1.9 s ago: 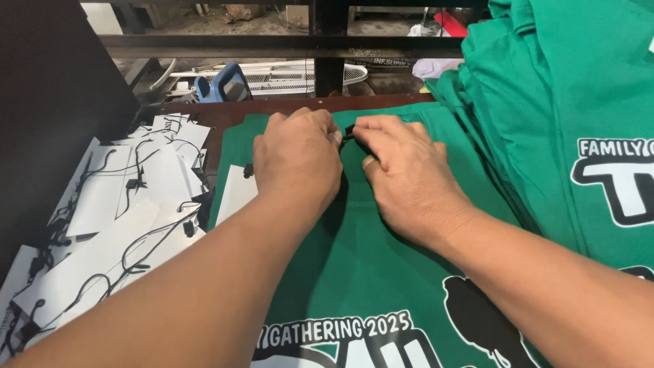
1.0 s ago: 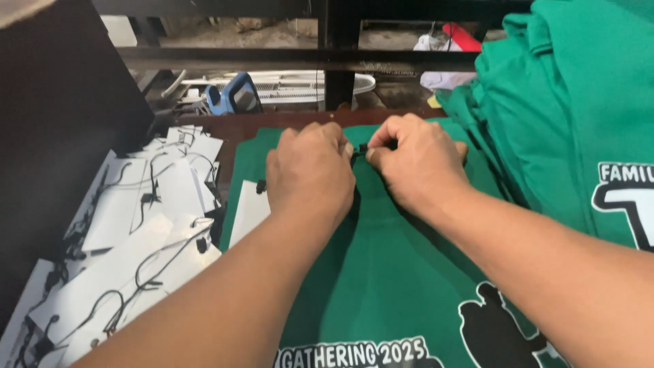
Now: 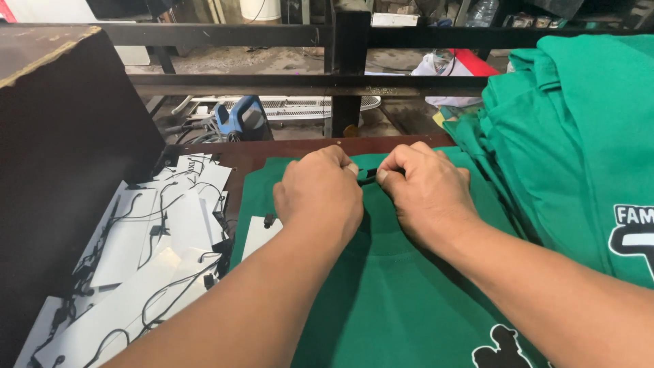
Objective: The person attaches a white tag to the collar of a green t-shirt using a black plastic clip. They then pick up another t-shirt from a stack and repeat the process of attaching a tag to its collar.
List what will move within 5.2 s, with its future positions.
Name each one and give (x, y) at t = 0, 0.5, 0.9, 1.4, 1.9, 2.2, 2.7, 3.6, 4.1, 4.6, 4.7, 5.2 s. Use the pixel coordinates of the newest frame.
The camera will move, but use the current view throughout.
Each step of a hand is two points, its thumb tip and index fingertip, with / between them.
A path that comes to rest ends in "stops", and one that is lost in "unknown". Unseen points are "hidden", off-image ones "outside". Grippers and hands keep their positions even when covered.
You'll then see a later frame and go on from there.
left hand: (352, 170)/(354, 173) (350, 174)/(352, 181) (350, 175)/(352, 182) (350, 176)/(355, 180) (351, 174)/(359, 181) (354, 175)/(360, 181) (360, 175)/(363, 183) (346, 177)/(352, 184) (348, 176)/(350, 184) (352, 177)/(352, 183) (351, 177)/(352, 183) (356, 180)/(356, 187)

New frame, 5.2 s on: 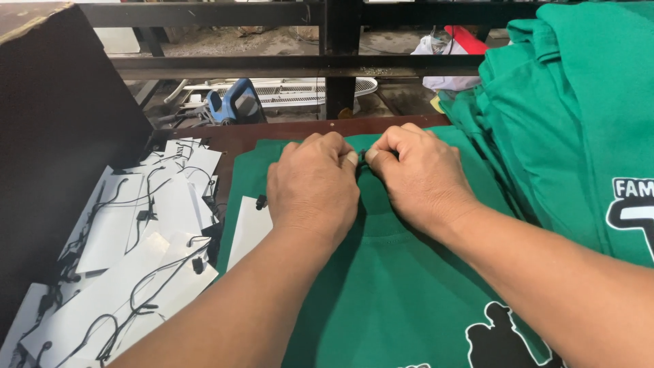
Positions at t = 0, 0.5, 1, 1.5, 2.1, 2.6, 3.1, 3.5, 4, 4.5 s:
left hand: (350, 161)/(350, 168) (345, 157)/(347, 164) (338, 159)/(346, 164) (336, 158)/(344, 158) (340, 158)/(343, 165) (340, 155)/(348, 167) (338, 153)/(348, 164) (342, 154)/(348, 165) (341, 156)/(345, 167) (344, 162)/(348, 167)

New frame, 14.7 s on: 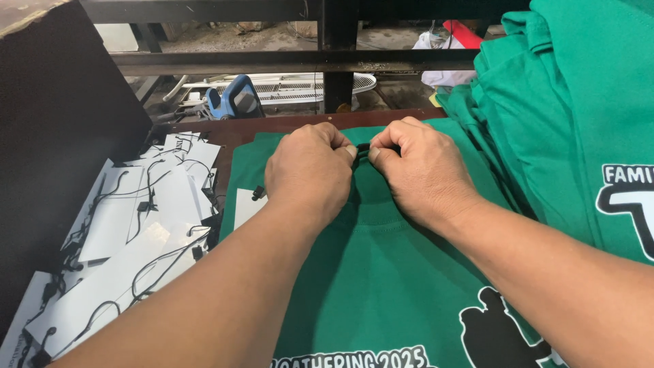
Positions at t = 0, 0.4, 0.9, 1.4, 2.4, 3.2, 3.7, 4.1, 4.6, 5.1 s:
white hang tag with black cord: (248, 208) (250, 209) (251, 208) (248, 204) (252, 211) (268, 294) (271, 304) (271, 303) (242, 196) (242, 196)
left hand: (338, 152)/(351, 163) (339, 149)/(353, 153) (342, 147)/(356, 152) (349, 149)/(358, 153) (352, 147)/(346, 149) (339, 150)/(343, 152) (344, 150)/(347, 154) stops

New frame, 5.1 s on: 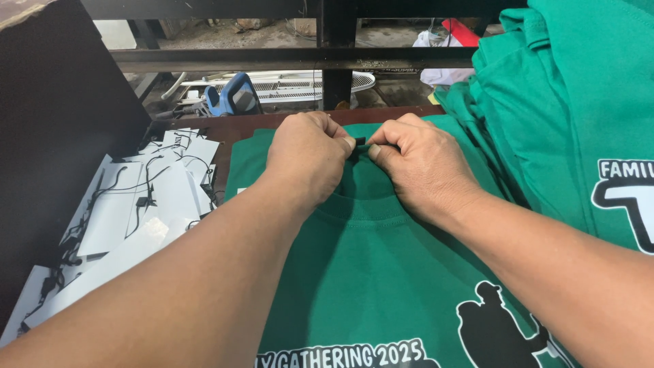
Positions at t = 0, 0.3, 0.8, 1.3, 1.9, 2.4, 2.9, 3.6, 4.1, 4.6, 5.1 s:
white hang tag with black cord: (241, 191) (241, 191) (242, 192) (242, 192) (242, 195) (265, 291) (264, 294) (252, 274) (249, 258) (253, 274) (259, 291)
left hand: (345, 146)/(348, 151) (345, 146)/(347, 151) (343, 145)/(348, 150) (340, 142)/(348, 147) (340, 140)/(352, 143) (341, 146)/(346, 150) (349, 137)/(351, 141) (351, 135)/(353, 139) (334, 121)/(341, 127) (340, 136)/(345, 145) (345, 133)/(349, 141)

